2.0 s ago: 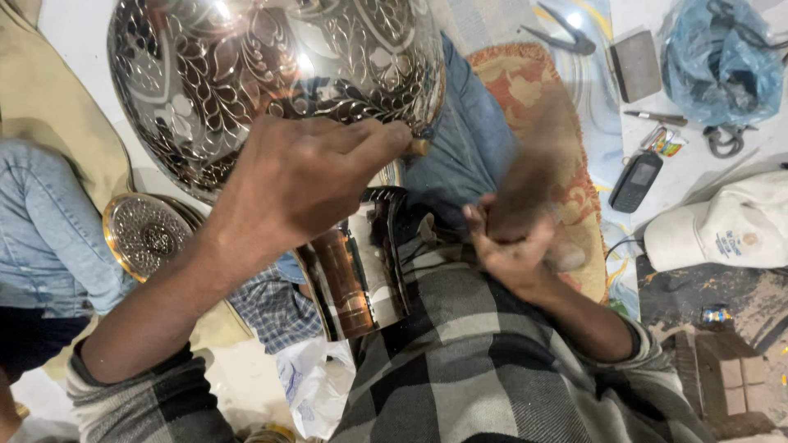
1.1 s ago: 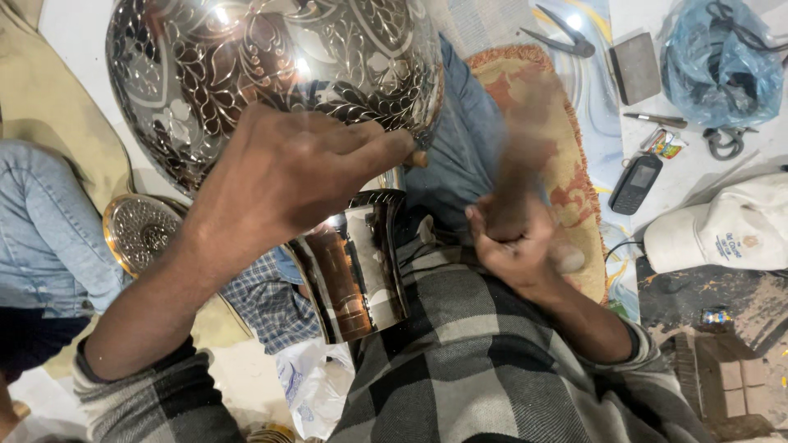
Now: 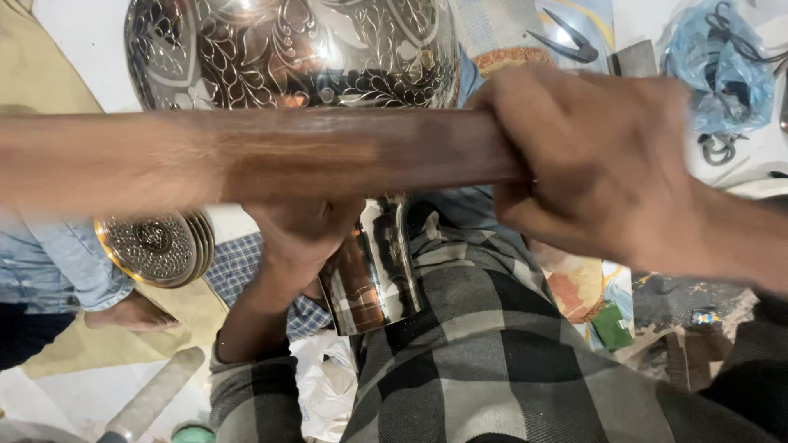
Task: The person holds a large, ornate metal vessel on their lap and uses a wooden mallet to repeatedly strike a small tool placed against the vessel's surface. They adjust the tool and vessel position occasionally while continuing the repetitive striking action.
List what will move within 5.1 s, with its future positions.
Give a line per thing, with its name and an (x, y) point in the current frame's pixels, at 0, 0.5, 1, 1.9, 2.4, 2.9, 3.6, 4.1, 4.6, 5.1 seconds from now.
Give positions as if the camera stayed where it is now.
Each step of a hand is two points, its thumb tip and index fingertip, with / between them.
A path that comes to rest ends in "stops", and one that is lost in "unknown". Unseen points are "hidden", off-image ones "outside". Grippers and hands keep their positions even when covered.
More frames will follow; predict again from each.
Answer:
wooden mallet stick: (283, 158) (434, 61) (367, 153) (407, 98) (581, 120) (482, 122) (574, 133) (381, 122) (287, 202) (287, 158)
small metal chisel: hidden (310, 140) hidden hidden (420, 146) (410, 140) (418, 151) hidden hidden hidden
left hand: (346, 192)/(309, 150) (314, 141)/(313, 108) (342, 168)/(333, 155) (346, 150)/(372, 146) (383, 135)/(407, 127) (368, 130)/(390, 124) (383, 145)/(403, 127) (352, 168)/(364, 153) (357, 166)/(354, 169) (306, 177)/(302, 202)
right hand: (496, 156)/(507, 125) (479, 167)/(487, 132) (542, 143)/(539, 113) (534, 179)/(555, 141) (510, 192)/(529, 172) (487, 206)/(502, 184) (513, 193)/(535, 168) (541, 167)/(555, 135) (505, 180)/(460, 96) (525, 161)/(506, 100)

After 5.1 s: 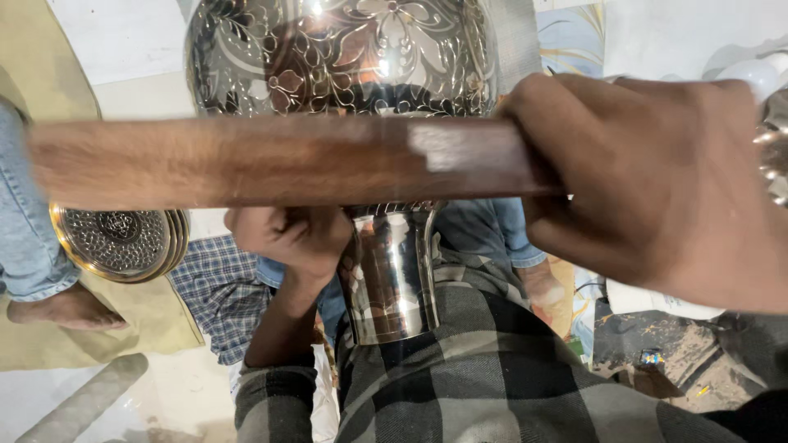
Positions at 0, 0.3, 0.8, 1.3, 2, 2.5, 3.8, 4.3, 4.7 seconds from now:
wooden mallet stick: (320, 160) (342, 113) (329, 156) (310, 160) (551, 141) (540, 91) (501, 108) (378, 146) (354, 164)
small metal chisel: hidden hidden hidden hidden (473, 149) (454, 127) hidden hidden hidden
left hand: (317, 182)/(310, 207) (320, 173)/(333, 157) (369, 175)/(363, 156) (395, 175)/(384, 152) (446, 137)/(471, 139) (423, 122)/(447, 111) (382, 136)/(426, 123) (376, 167)/(376, 165) (399, 178)/(386, 155)
right hand: (548, 195)/(543, 138) (549, 175)/(545, 122) (537, 161)/(534, 107) (544, 165)/(547, 126) (548, 175)/(565, 168) (530, 191)/(544, 176) (569, 164)/(597, 125) (571, 143)/(569, 103) (539, 143)/(544, 101)

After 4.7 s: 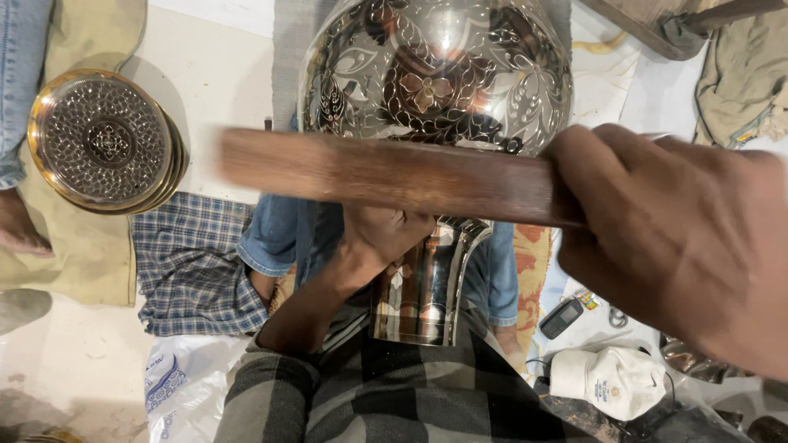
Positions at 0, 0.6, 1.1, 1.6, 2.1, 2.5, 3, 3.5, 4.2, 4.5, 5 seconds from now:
wooden mallet stick: (406, 176) (461, 105) (402, 137) (371, 154) (455, 169) (471, 162) (565, 184) (539, 138) (530, 172) (484, 158) (404, 126)
small metal chisel: hidden (411, 166) hidden hidden hidden hidden hidden (481, 165) hidden hidden hidden
left hand: (422, 205)/(421, 181) (412, 152)/(424, 138) (387, 176)/(401, 163) (408, 181)/(408, 181) (407, 185)/(425, 178) (419, 185)/(432, 182) (449, 166)/(478, 180) (460, 171)/(474, 146) (442, 163)/(463, 169) (435, 183)/(442, 182) (401, 187)/(400, 190)
right hand: (575, 215)/(592, 184) (571, 204)/(580, 156) (591, 200)/(604, 159) (555, 187)/(585, 169) (582, 212)/(602, 184) (594, 229)/(609, 198) (565, 227)/(593, 204) (534, 230)/(559, 219) (579, 236)/(600, 207) (580, 232)/(593, 188) (578, 220)/(594, 179)

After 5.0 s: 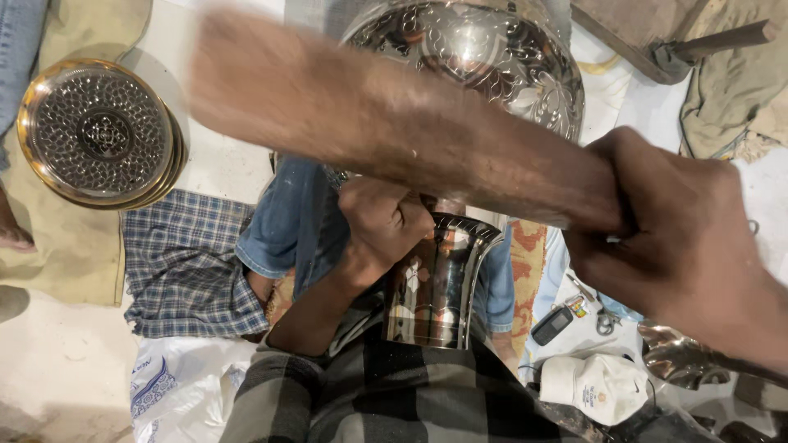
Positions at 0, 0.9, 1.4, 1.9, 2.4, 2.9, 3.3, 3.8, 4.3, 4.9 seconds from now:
wooden mallet stick: (419, 133) (423, 143) (358, 137) (314, 180) (379, 188) (462, 223) (467, 195) (495, 150) (465, 202) (367, 164)
left hand: (408, 193)/(407, 196) (398, 174)/(393, 171) (383, 197)/(383, 175) (389, 198)/(387, 174) (398, 219)/(394, 203) (412, 205)/(421, 184) (399, 200)/(412, 194) (411, 167)/(440, 163) (401, 201)/(411, 193) (384, 199)/(380, 206)
right hand: (585, 231)/(603, 192) (583, 199)/(599, 169) (550, 188)/(554, 168) (504, 188)/(514, 176) (537, 206)/(539, 193) (576, 240)/(577, 215) (572, 242)/(583, 213) (563, 238)/(575, 202) (585, 237)/(589, 214) (580, 220)/(587, 206)

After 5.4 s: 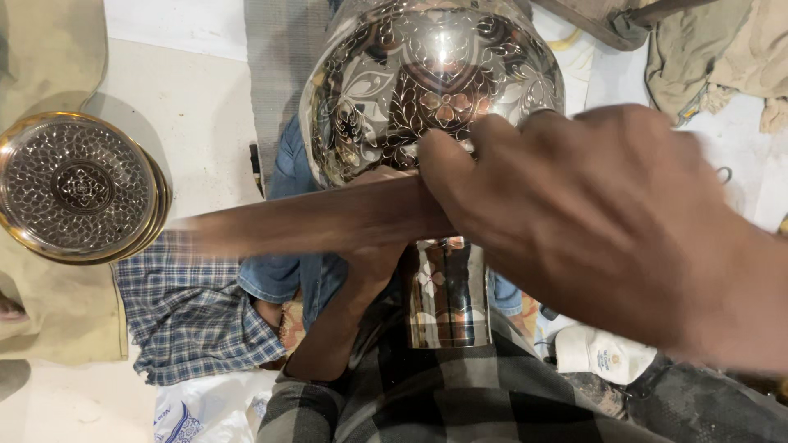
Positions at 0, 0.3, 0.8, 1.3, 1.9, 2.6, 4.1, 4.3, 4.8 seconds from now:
wooden mallet stick: (339, 218) (383, 188) (374, 156) (371, 184) (372, 193) (458, 173) (413, 157) (356, 175) (362, 197)
left hand: (400, 212)/(383, 182) (388, 198)/(374, 204) (367, 194)/(359, 172) (372, 196)/(373, 209) (391, 202)/(401, 190) (411, 189)/(439, 168) (390, 200)/(403, 177) (376, 192)/(384, 191) (385, 199)/(391, 202)
right hand: (478, 185)/(507, 156) (503, 171)/(514, 130) (524, 155)/(524, 139) (472, 161)/(487, 131) (490, 173)/(489, 143) (584, 204)/(582, 162) (571, 187)/(577, 167) (537, 174)/(551, 163) (428, 165)/(451, 131)

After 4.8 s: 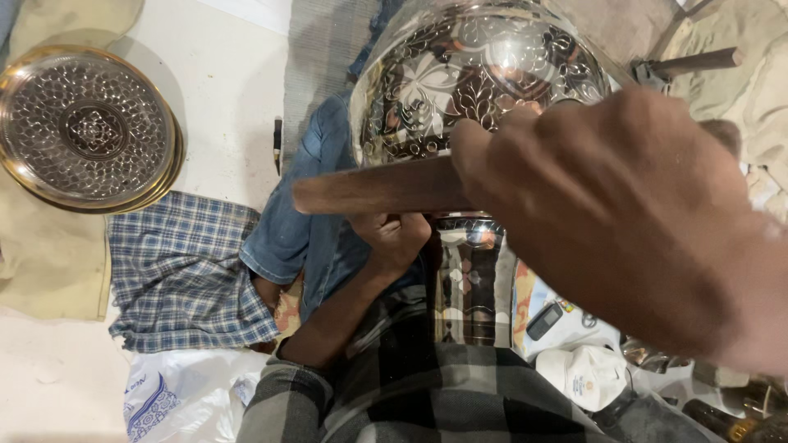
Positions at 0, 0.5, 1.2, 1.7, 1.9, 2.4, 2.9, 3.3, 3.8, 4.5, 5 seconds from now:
large engraved metal vase: (478, 92) (478, 92) (489, 121) (508, 99) (515, 90) (516, 101) (504, 118) (490, 124) stops
wooden mallet stick: (406, 187) (714, 134) (538, 389) (559, 372) (556, 381) (509, 401) (536, 374) (580, 344) (506, 240) (575, 189) (492, 213)
small metal chisel: hidden (341, 183) (372, 377) (378, 371) hidden hidden hidden (494, 206) (504, 243) (492, 227) hidden
left hand: (404, 197)/(409, 200) (364, 189)/(351, 174) (402, 372)/(405, 350) (374, 382)/(416, 361) (396, 389)/(427, 382) (435, 416)/(479, 414) (465, 293)/(473, 281) (453, 214)/(505, 195) (470, 227)/(502, 231) (432, 245)/(486, 210) (429, 219)/(484, 210)
right hand: (481, 165)/(505, 137) (575, 207)/(590, 165) (487, 409)/(488, 366) (543, 392)/(542, 343) (549, 376)/(549, 354) (462, 400)/(471, 360) (505, 406)/(489, 352) (483, 312)/(501, 303) (482, 294)/(497, 294) (556, 279)/(579, 260) (540, 287)/(557, 269)

